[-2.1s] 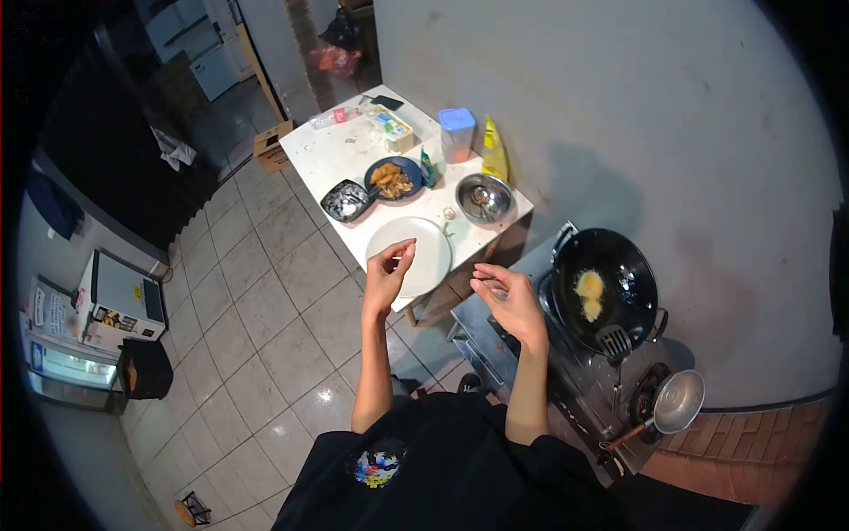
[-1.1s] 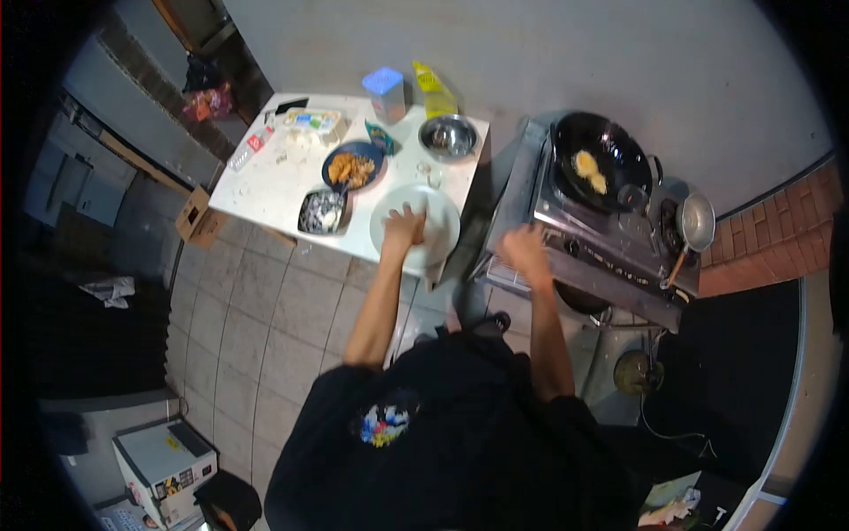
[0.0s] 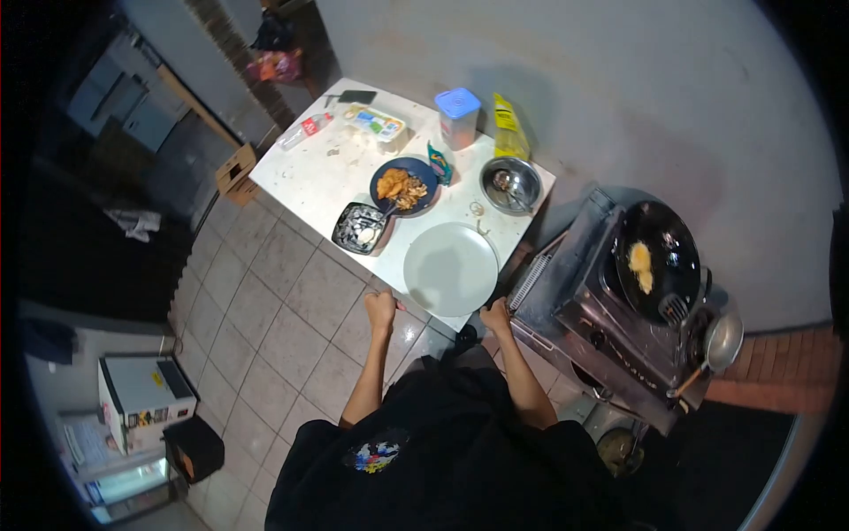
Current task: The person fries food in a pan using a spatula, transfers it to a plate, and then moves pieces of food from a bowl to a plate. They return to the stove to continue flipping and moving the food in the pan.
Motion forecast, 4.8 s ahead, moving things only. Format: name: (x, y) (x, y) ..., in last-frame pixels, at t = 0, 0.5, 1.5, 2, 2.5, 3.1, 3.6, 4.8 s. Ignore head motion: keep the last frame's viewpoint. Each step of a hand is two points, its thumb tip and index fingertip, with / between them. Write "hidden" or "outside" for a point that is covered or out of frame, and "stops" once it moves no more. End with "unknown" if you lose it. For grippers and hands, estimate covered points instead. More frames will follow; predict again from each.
square black batter bowl: (359, 228) (359, 228) (352, 214) (350, 204) (335, 194) (332, 186) stops
round white plate: (451, 269) (451, 269) (438, 254) stops
browned irregular fritter: (394, 181) (394, 181) (394, 181) (394, 181) (392, 177) (395, 176) (431, 247) (441, 249)
left hand: (387, 286)/(396, 303) (403, 275)/(398, 281) (358, 240)/(323, 203) (348, 227)/(335, 178) (339, 217)/(318, 171) (341, 205)/(311, 163) (373, 208)/(357, 175) (356, 232)/(356, 206)
right hand: (482, 307)/(499, 296) (469, 302)/(466, 312) (439, 289)/(435, 308) (399, 186)/(409, 178) (390, 189)/(407, 175) (397, 184)/(407, 183) (438, 246)/(454, 236) (400, 192)/(413, 183)

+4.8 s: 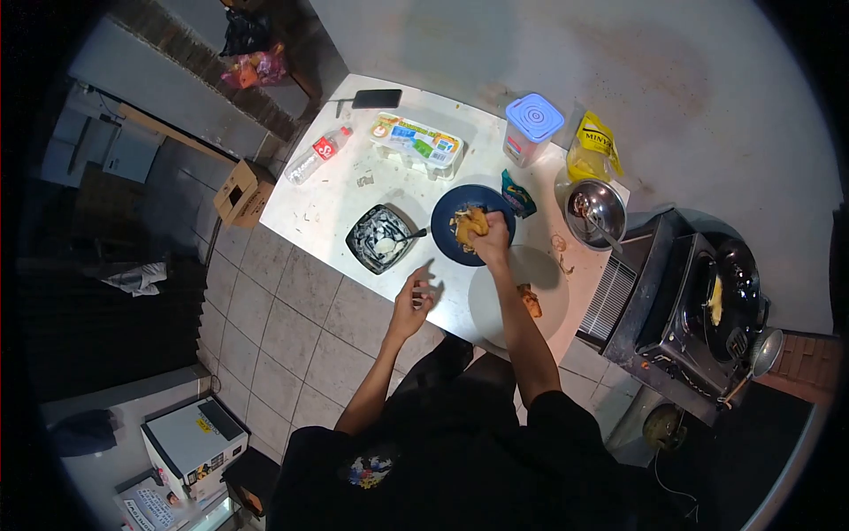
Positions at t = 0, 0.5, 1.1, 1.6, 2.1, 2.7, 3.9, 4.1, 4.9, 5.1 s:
slotted metal spatula: (738, 344) (738, 344) (738, 344) (738, 344) (738, 344) (738, 344) (726, 336) (743, 333) (742, 333) (732, 320)
golden oval fritter: (471, 226) (508, 299) (500, 309) stops
left hand: (431, 299)/(424, 266) (470, 300)/(469, 272) (497, 305)/(493, 283) (510, 323)/(500, 331) (518, 333)/(513, 332) (642, 387)/(641, 382) (706, 282)/(698, 273) (704, 273)/(697, 264) stops
right hand: (469, 233)/(484, 220) (502, 304)/(518, 287) (630, 358)/(628, 344) (595, 346)/(593, 341) (610, 382)/(601, 385) (699, 463)/(696, 457) (729, 383)/(733, 382) (737, 385)/(738, 389) (780, 323)/(777, 328) (774, 308)/(771, 313)

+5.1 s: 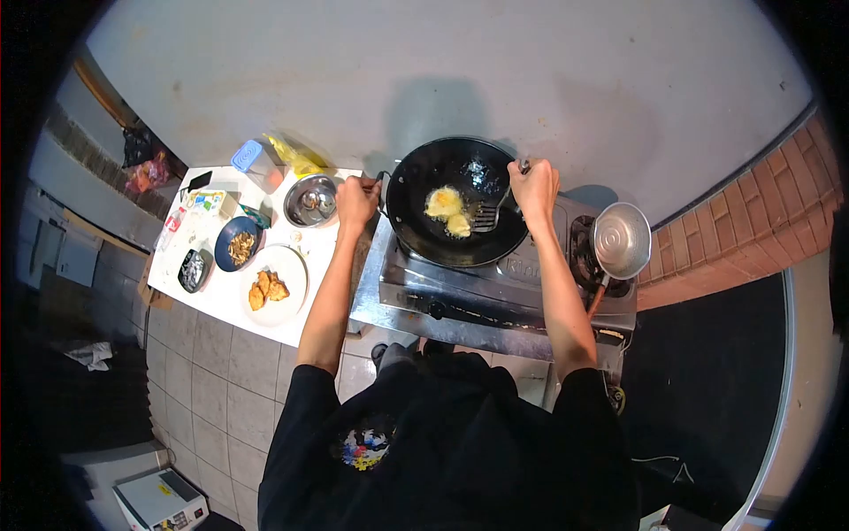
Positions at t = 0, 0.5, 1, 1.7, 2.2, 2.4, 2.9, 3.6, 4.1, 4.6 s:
slotted metal spatula: (484, 218) (461, 221) (468, 227) (464, 190) (476, 228) (465, 240) (463, 183) (465, 203) stops
smaller pale battered piece: (458, 226) (436, 226) (439, 227) (454, 224) stops
right hand: (514, 162)/(523, 172) (501, 172)/(509, 186) (519, 183)/(526, 199) (514, 159)/(519, 175) (527, 189)/(528, 207) (514, 198)/(515, 217) (522, 160)/(518, 184) (506, 189)/(507, 203) stops

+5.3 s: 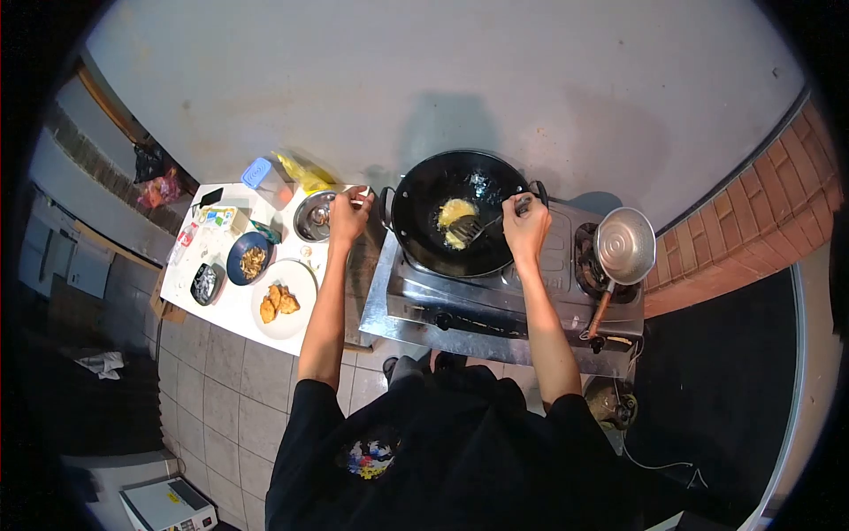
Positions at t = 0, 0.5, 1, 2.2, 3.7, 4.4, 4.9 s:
slotted metal spatula: (466, 230) (463, 211) (456, 217) (453, 211) (453, 214) (454, 214) (490, 188)
left hand: (371, 196)/(365, 189) (381, 201)/(373, 199) (382, 202)/(375, 199) (381, 205)/(376, 197) (385, 210)/(378, 201) (383, 210)/(375, 196) (381, 204)/(376, 190)
right hand: (511, 199)/(514, 204) (496, 193)/(499, 204) (489, 213)/(499, 223) (494, 200)/(494, 202) (492, 214)/(491, 227) (491, 212)/(491, 227) (513, 216)/(515, 214)

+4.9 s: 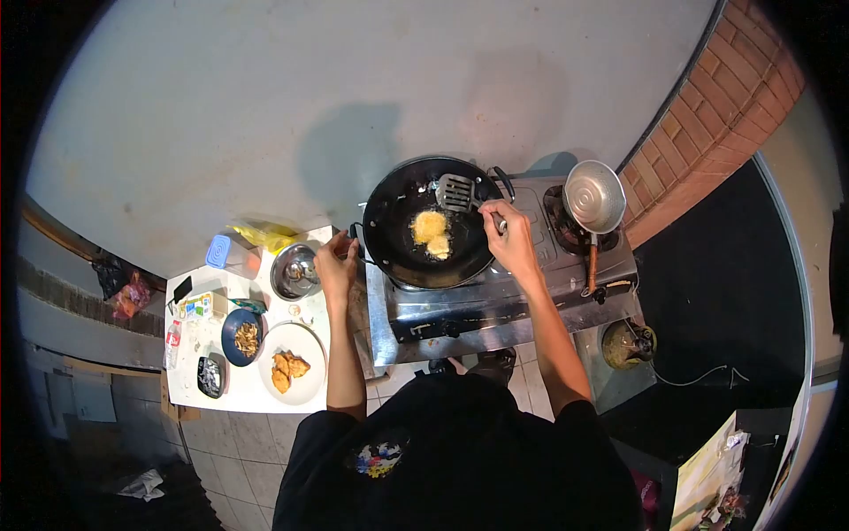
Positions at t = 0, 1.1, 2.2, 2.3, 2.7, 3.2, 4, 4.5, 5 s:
slotted metal spatula: (455, 192) (473, 211) (460, 228) (463, 231) (447, 227) (428, 233) (436, 241) (435, 239) (437, 231)
smaller pale battered piece: (438, 247) (438, 247) (438, 247) (438, 247) (428, 246) stops
right hand: (487, 212)/(487, 210) (492, 202)/(495, 202) (475, 212)/(478, 212) (476, 214)/(478, 213) (474, 212)/(476, 215) (456, 215)/(458, 217) (460, 201)/(469, 212) stops

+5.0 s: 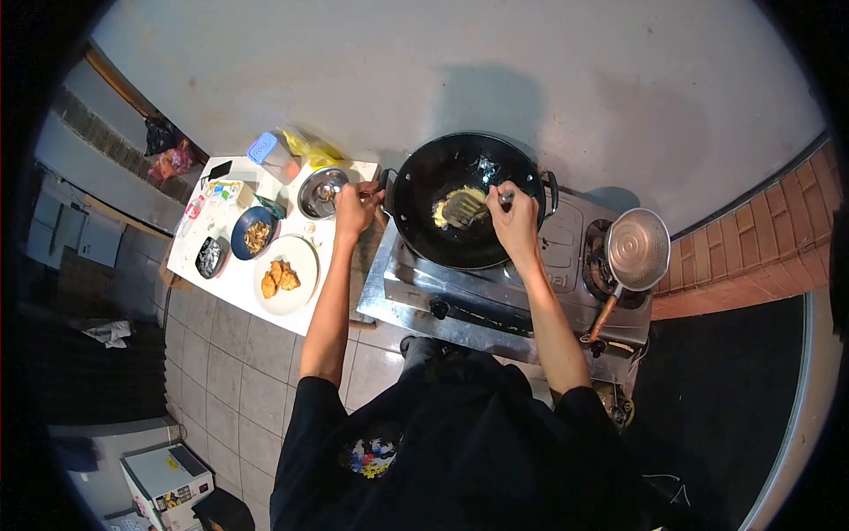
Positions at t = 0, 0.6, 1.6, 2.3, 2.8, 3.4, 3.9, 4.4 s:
slotted metal spatula: (462, 208) (475, 204) (503, 201) (481, 205) (457, 190) (481, 203) (474, 200) (462, 193)
larger pale battered piece: (467, 203) (460, 204) (467, 205) (445, 197) (437, 206) (442, 205) (442, 204) (436, 202)
smaller pale battered piece: (440, 215) (444, 216) (444, 217) (441, 223) (455, 224) stops
left hand: (380, 194)/(374, 185) (380, 194)/(375, 187) (380, 194)/(374, 187) (379, 194)/(375, 187) (380, 193)/(374, 187) (371, 182)/(365, 178) (359, 183)/(353, 178) (378, 182)/(371, 178)
right hand: (495, 187)/(500, 198) (508, 183)/(513, 196) (504, 168)/(514, 172) (513, 164)/(517, 176) (506, 149)/(509, 167) (509, 163)/(515, 174) (503, 164)/(509, 175) (494, 168)/(503, 182)

